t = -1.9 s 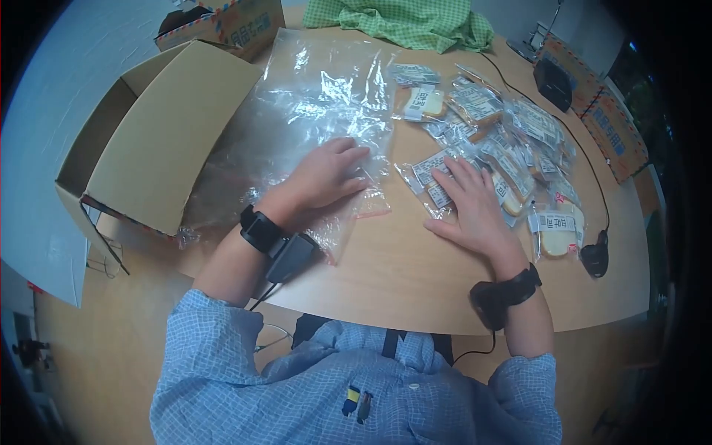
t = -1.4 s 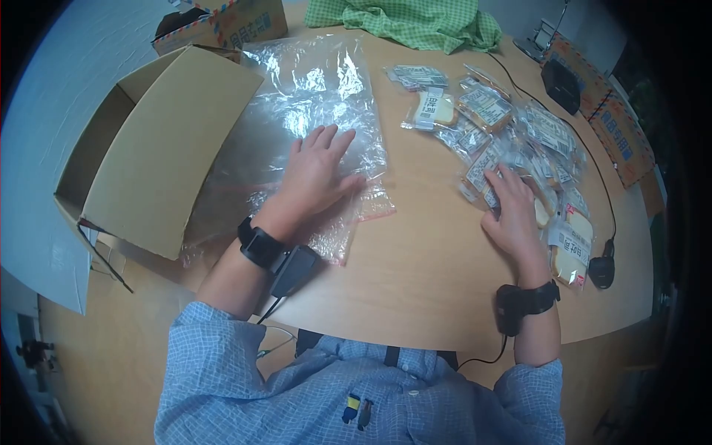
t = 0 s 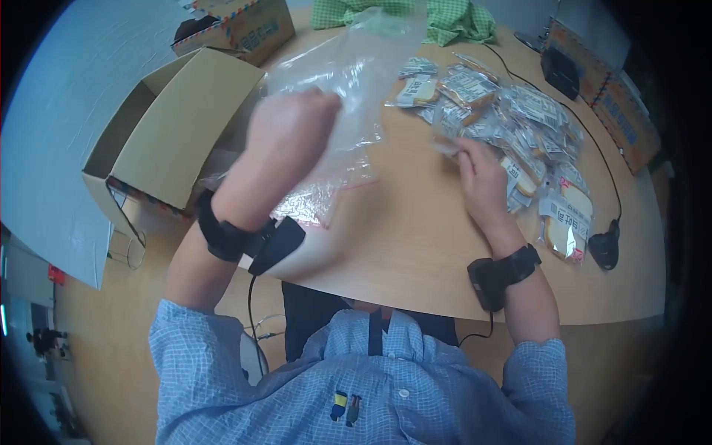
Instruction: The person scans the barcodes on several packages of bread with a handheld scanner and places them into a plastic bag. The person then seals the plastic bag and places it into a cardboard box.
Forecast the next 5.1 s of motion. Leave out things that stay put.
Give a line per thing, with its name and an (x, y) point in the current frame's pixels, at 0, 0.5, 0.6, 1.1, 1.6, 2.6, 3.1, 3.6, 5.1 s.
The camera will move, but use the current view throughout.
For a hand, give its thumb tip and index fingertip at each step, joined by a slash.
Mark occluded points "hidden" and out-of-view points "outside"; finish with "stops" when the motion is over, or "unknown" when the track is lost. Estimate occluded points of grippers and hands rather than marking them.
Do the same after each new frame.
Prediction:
clear zip bag with red seal: (347, 78) (404, 148) (407, 147) (397, 143) (392, 146) (377, 134) (389, 131) (383, 141) (373, 135)
wrapped bread slice: (462, 147) (493, 137) (496, 143) (455, 180) (445, 178) (452, 165) (404, 137) (387, 124) (370, 88)
left hand: (325, 115)/(321, 118) (370, 180)/(375, 173) (374, 177)/(382, 166) (385, 181)/(397, 164) (385, 182)/(396, 167) (389, 174)/(397, 152) (390, 178)/(405, 153) (382, 181)/(386, 139) (375, 170)/(375, 141)
right hand: (463, 156)/(461, 143) (521, 143)/(531, 123) (528, 145)/(531, 129) (473, 164)/(491, 132) (456, 209)/(461, 176) (467, 178)/(460, 177) (433, 158)/(426, 154) (400, 180)/(389, 159) (394, 180)/(391, 171)

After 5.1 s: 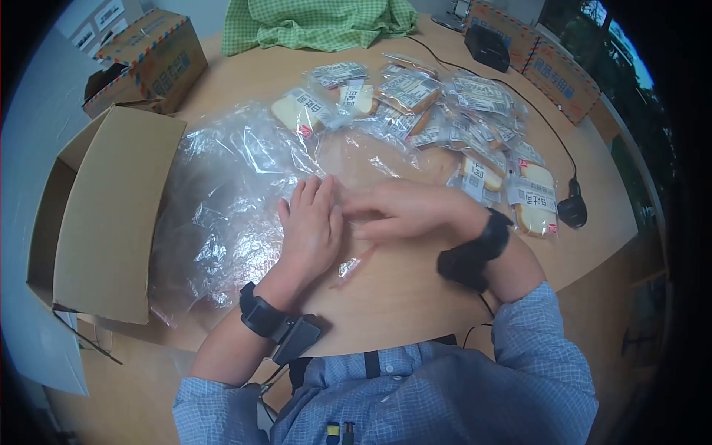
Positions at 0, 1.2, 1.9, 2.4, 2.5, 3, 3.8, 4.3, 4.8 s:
clear zip bag with red seal: (323, 172) (331, 180) (317, 183) (309, 181) (306, 180) (292, 174) (315, 179) (339, 182) (328, 175)
wrapped bread slice: (408, 89) (427, 86) (362, 250) (284, 201) (268, 197) (246, 160) (265, 139) stops
wrapped bread slice: (395, 120) (395, 120) (395, 120) (395, 120) (395, 120) (395, 120) (395, 120) (395, 120) (407, 103)
left hand: (335, 211)/(326, 178) (338, 204)/(332, 180) (313, 183)/(319, 172) (336, 199)/(332, 174) (335, 198)/(329, 170) (328, 195)/(316, 162) (311, 187)/(309, 165) (403, 160)/(398, 155) (410, 119)/(401, 106)
right hand: (362, 222)/(354, 210) (448, 116)/(445, 93) (409, 250)/(405, 238) (363, 205)/(347, 194) (346, 207)/(337, 198) (309, 199)/(302, 177) (332, 215)/(330, 204) (408, 170)/(409, 141) (403, 182)/(402, 180)

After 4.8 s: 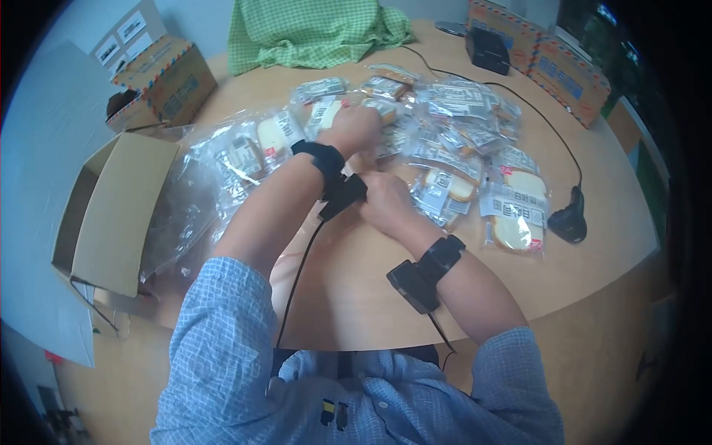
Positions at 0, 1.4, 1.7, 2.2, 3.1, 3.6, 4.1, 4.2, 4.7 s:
clear zip bag with red seal: (284, 189) (273, 194) (263, 187) (272, 178) (287, 170) (282, 173) (282, 189) (283, 195) (281, 185)
wrapped bread slice: (376, 115) (321, 242) (284, 181) (291, 135) (301, 128) (311, 132) (289, 145) stops
left hand: (376, 131)/(369, 118) (286, 232)/(290, 214) (265, 181)/(268, 166) (296, 172)/(283, 157) (289, 159)/(289, 133) (301, 170)/(293, 140) (297, 255)/(305, 226) (333, 290)/(345, 263) (443, 120)/(450, 93)
right hand: (356, 194)/(358, 192) (343, 181)/(346, 182) (333, 195)/(335, 195) (336, 201)/(338, 196) (338, 216)/(339, 212) (341, 221)/(342, 217) (342, 218)/(342, 212) (342, 219)/(341, 213) (349, 219)/(350, 216)

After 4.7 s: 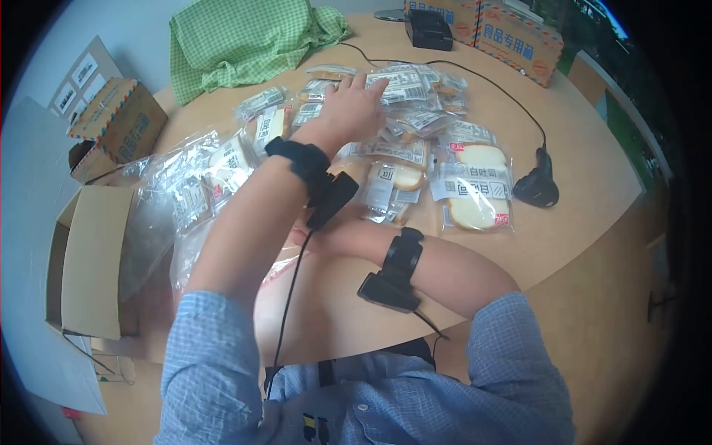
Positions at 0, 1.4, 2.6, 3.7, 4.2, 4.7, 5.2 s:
clear zip bag with red seal: (222, 211) (215, 235) (209, 232) (221, 215) (220, 206) (216, 232) (210, 229)
wrapped bread slice: (395, 87) (294, 319) (195, 210) (191, 187) stops
wrapped bread slice: (389, 148) (389, 148) (389, 148) (389, 148) (394, 127) (288, 339) (246, 278)
left hand: (377, 111)/(380, 81) (245, 325)/(266, 308) (211, 242)/(188, 222) (353, 203)/(365, 182) (348, 129)/(349, 122) (234, 340)/(248, 346) (205, 295)/(222, 292)
right hand: (293, 232)/(296, 228) (283, 224)/(293, 222) (278, 228)/(289, 226) (285, 238)/(282, 227) (292, 238)/(295, 233) (284, 240)/(289, 236) (283, 238)/(290, 234)

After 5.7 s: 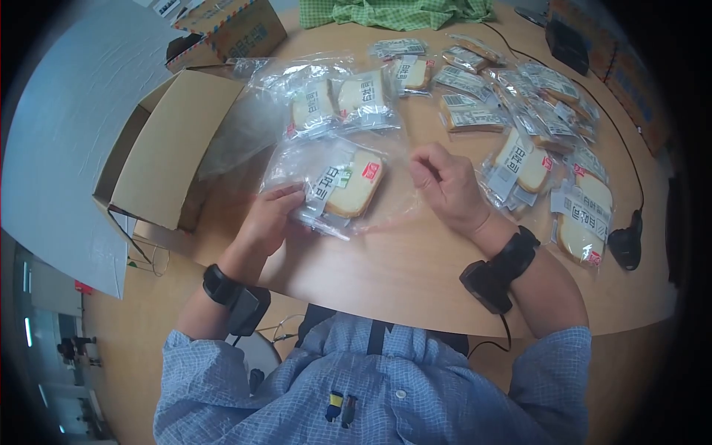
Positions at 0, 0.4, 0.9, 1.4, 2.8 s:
clear zip bag with red seal: (339, 145) (344, 145) (346, 140) (359, 139) (354, 131)
wrapped bread slice: (339, 187) (368, 97) (367, 89) stops
left hand: (303, 186)/(313, 185) (342, 113)/(351, 111) (350, 128)/(331, 121) (366, 190)/(378, 158) (505, 168)/(480, 142)
right hand: (411, 166)/(417, 164) (403, 183)/(408, 179) (404, 180)/(409, 177) (409, 179)/(413, 178) (415, 187)/(413, 180)

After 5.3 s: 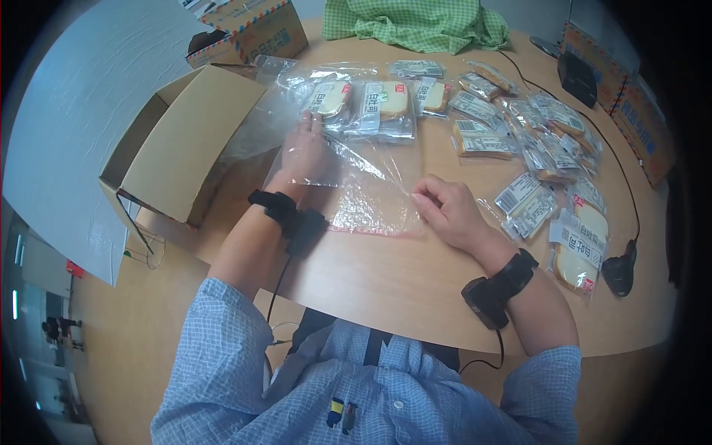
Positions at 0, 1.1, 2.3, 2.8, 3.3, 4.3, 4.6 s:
clear zip bag with red seal: (356, 154) (348, 176) (343, 190) (343, 176) (345, 172) (361, 175) (361, 177)
wrapped bread slice: (386, 107) (386, 122) (379, 137) (387, 164) (391, 157) stops
wrapped bread slice: (328, 103) (318, 124) (305, 140) (307, 169) (310, 168) (333, 182) (331, 184)
left hand: (318, 145)/(313, 114) (275, 208)/(274, 184) (279, 226)/(295, 207) (270, 194)/(286, 205) (376, 248)/(399, 205) (379, 135)/(368, 134) (380, 141)/(351, 140)
right hand: (415, 198)/(419, 198) (415, 232)/(422, 232) (422, 191)/(406, 179) (420, 194)/(426, 195) (432, 165)/(429, 189) (431, 173)/(439, 148) (436, 169)/(441, 149)

